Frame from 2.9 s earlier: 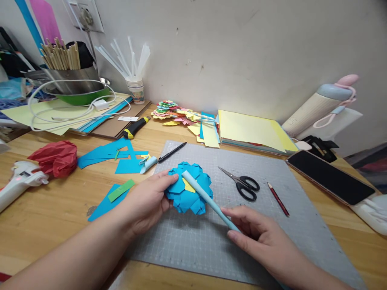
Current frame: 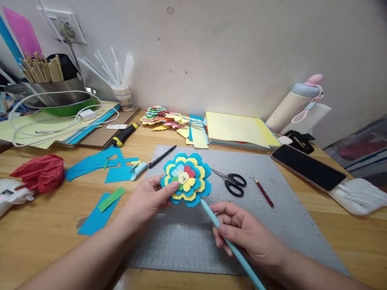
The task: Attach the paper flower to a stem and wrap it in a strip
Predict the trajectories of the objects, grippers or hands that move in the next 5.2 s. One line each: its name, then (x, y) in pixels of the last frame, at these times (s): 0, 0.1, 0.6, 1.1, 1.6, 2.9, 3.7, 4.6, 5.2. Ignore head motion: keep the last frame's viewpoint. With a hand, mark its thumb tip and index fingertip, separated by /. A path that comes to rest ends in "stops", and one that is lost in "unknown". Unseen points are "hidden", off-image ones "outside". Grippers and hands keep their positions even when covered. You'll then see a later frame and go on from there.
blue layered paper flower with light blue stem: (189, 181) (189, 181) (189, 182) (183, 188) (181, 194) stops
left hand: (183, 182)/(180, 186) (183, 182)/(180, 187) (184, 182)/(180, 186) (160, 163)/(177, 173) (173, 179)/(176, 175) (171, 189)/(166, 178) (170, 190)/(166, 179) (158, 191)/(177, 188) (160, 187)/(176, 187)
right hand: (216, 226)/(207, 215) (216, 225)/(206, 214) (215, 226)/(206, 215) (220, 227)/(212, 209) (218, 229)/(203, 209) (214, 225)/(196, 208) stops

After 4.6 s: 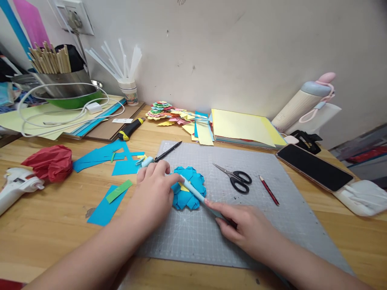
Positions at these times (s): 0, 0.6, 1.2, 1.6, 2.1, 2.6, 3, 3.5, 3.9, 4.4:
blue layered paper flower with light blue stem: (188, 189) (188, 190) (188, 189) (191, 189) (194, 189) (196, 186) (196, 186) (195, 185) (194, 185) (188, 189)
left hand: (165, 185)/(184, 183) (167, 180)/(182, 182) (165, 180)/(181, 181) (174, 182)/(188, 188) (179, 186)/(192, 193) (181, 189)/(200, 194) (184, 193)/(197, 200) (182, 192)/(198, 198) (183, 193)/(199, 198) (174, 170)/(175, 170)
right hand: (221, 221)/(202, 204) (221, 220)/(203, 203) (221, 220)/(202, 203) (221, 219)/(202, 203) (221, 220)/(203, 203) (221, 220)/(203, 203) (221, 220)/(203, 204) (220, 220)/(204, 204) (210, 211)/(199, 201) (211, 210)/(200, 200)

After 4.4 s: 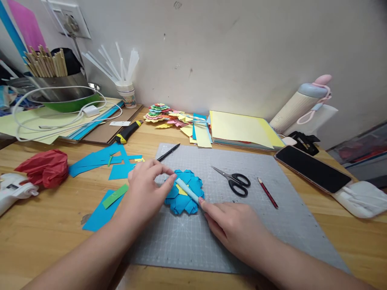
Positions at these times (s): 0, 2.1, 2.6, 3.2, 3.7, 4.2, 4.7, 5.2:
white hot glue gun: (14, 190) hidden hidden (138, 204) (139, 199) (140, 199) (138, 197) (135, 195)

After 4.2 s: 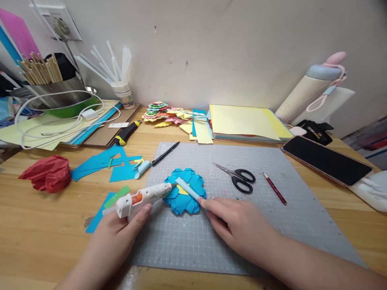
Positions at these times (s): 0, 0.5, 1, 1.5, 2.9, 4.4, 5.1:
white hot glue gun: (141, 200) (140, 198) (137, 196) (145, 205) (155, 214) hidden (138, 169)
left hand: (150, 202)/(153, 198) (149, 202)/(151, 199) (146, 201)/(149, 207) (154, 212)/(155, 210) (163, 222)/(163, 223) unknown

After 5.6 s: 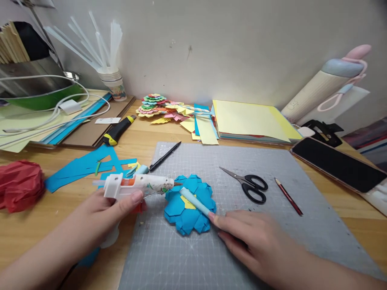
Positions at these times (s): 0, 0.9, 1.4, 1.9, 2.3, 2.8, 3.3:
blue layered paper flower with light blue stem: (191, 205) (209, 226) stops
white hot glue gun: (134, 187) (154, 204) (155, 204) (154, 206) (153, 208) (151, 209) (150, 211)
left hand: (145, 193)/(137, 212) (154, 211)/(157, 221) (156, 208)/(156, 223) (154, 211)/(151, 227) (151, 214)/(152, 220) (147, 215)/(146, 222) (138, 219)/(142, 221)
right hand: (224, 230)/(210, 228) (246, 242)/(227, 237) (248, 242)/(226, 237) (247, 241)/(226, 238) (246, 238)/(226, 235) stops

